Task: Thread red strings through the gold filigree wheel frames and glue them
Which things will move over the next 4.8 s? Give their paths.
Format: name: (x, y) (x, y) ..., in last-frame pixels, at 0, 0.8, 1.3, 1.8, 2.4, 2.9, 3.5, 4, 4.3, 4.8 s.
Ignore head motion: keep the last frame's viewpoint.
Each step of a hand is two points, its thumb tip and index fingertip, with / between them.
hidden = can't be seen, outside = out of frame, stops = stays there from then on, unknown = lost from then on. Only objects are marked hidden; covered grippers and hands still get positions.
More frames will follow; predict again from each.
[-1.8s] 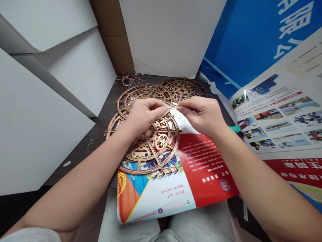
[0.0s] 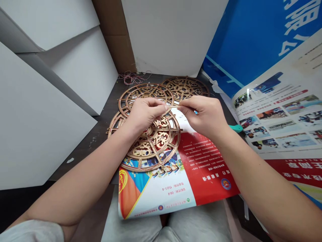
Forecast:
small thin wooden stick: (174, 106) (173, 105) (174, 107) (173, 107) (171, 106) (170, 106) (170, 99) (170, 100) (170, 100) (171, 103)
left hand: (170, 108)/(168, 110) (170, 106)/(170, 106) (171, 109)/(172, 108) (171, 108)/(169, 109) (165, 105)/(170, 108) (164, 103)/(165, 104) (171, 101)/(167, 94) (169, 100)/(165, 97) (168, 101)/(164, 97) (168, 103)/(163, 100)

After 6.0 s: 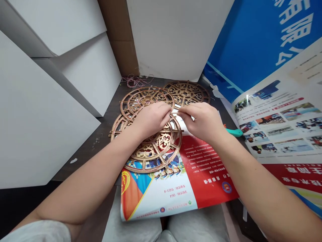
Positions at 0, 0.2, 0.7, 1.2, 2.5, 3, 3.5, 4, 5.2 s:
small thin wooden stick: (174, 112) (173, 111) (174, 109) (174, 105) (170, 105) (170, 105) (183, 94) (197, 86) (176, 101)
left hand: (169, 113)/(171, 115) (168, 110)/(170, 113) (168, 111)/(171, 108) (173, 107)/(174, 109) (171, 108)/(172, 109) (172, 106)/(172, 110) (169, 110)/(169, 113) (190, 123)/(192, 125) (168, 103)/(171, 102)
right hand: (181, 113)/(179, 116) (181, 113)/(179, 116) (183, 111)/(180, 115) (183, 108)/(180, 111) (179, 111)/(177, 114) (179, 111)/(177, 114) (190, 100)/(189, 105) (205, 92)/(201, 98) (183, 106)/(182, 105)

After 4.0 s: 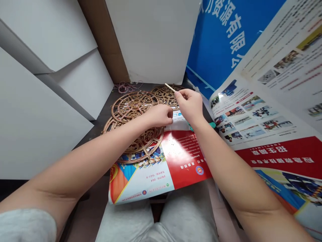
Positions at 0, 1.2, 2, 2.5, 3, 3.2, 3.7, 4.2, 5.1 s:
small thin wooden stick: (171, 88) (154, 102) stops
left hand: (169, 120)/(171, 121) (147, 103)/(150, 102) (147, 104)/(149, 102) (148, 105)/(151, 103) (146, 103)/(149, 103) (146, 103)/(148, 103) (145, 104)/(149, 103) (144, 103)/(147, 103) (143, 103)/(146, 102)
right hand: (177, 92)/(176, 97) (159, 105)/(159, 104) (159, 103)/(160, 104) (160, 104)/(160, 103) (161, 104)/(162, 104) (163, 104)/(162, 103) (162, 104)/(161, 105) (166, 105)/(161, 104) (165, 104)/(163, 105)

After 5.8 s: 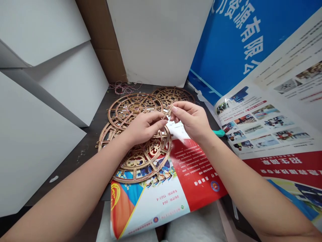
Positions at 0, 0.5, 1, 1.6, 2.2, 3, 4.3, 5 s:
small thin wooden stick: (169, 112) (168, 117) (169, 118) (171, 118) (170, 117) (170, 118) (169, 115) (169, 114)
left hand: (167, 123)/(170, 122) (172, 128)/(172, 131) (173, 130)/(170, 135) (175, 131)/(173, 135) (175, 128)/(172, 132) (174, 128)/(172, 133) (172, 122)/(168, 132) (175, 119)/(170, 130)
right hand: (171, 108)/(169, 108) (169, 110)/(169, 111) (169, 109)/(171, 113) (172, 110)/(173, 115) (172, 109)/(170, 111) (172, 108)/(171, 111) (170, 108)/(170, 110) (170, 108)/(169, 107)

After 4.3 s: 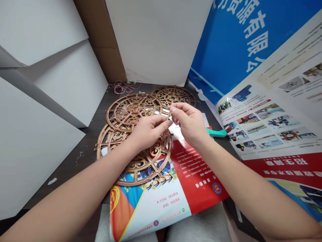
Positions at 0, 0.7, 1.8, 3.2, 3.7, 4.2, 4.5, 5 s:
left hand: (173, 122)/(169, 133) (176, 120)/(170, 131) (175, 122)/(170, 131) (175, 125)/(168, 130) (172, 122)/(167, 127) (173, 123)/(168, 128) (172, 122)/(170, 125) (162, 114)/(164, 116)
right hand: (170, 108)/(170, 110) (170, 108)/(170, 108) (173, 107)/(172, 109) (172, 107)/(168, 110) (173, 108)/(170, 105) (175, 104)/(176, 106) (176, 105)/(179, 107) (176, 110)/(176, 112)

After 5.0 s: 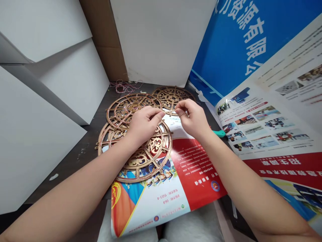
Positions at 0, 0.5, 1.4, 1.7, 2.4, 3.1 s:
left hand: (164, 113)/(166, 115) (167, 114)/(166, 118) (168, 114)/(165, 120) (168, 115)/(165, 122) (161, 109)/(159, 117) (163, 114)/(164, 115)
right hand: (178, 110)/(177, 112) (179, 110)/(178, 113) (179, 111)/(179, 113) (180, 111)/(180, 112) (185, 115)/(186, 119) (178, 114)/(178, 115)

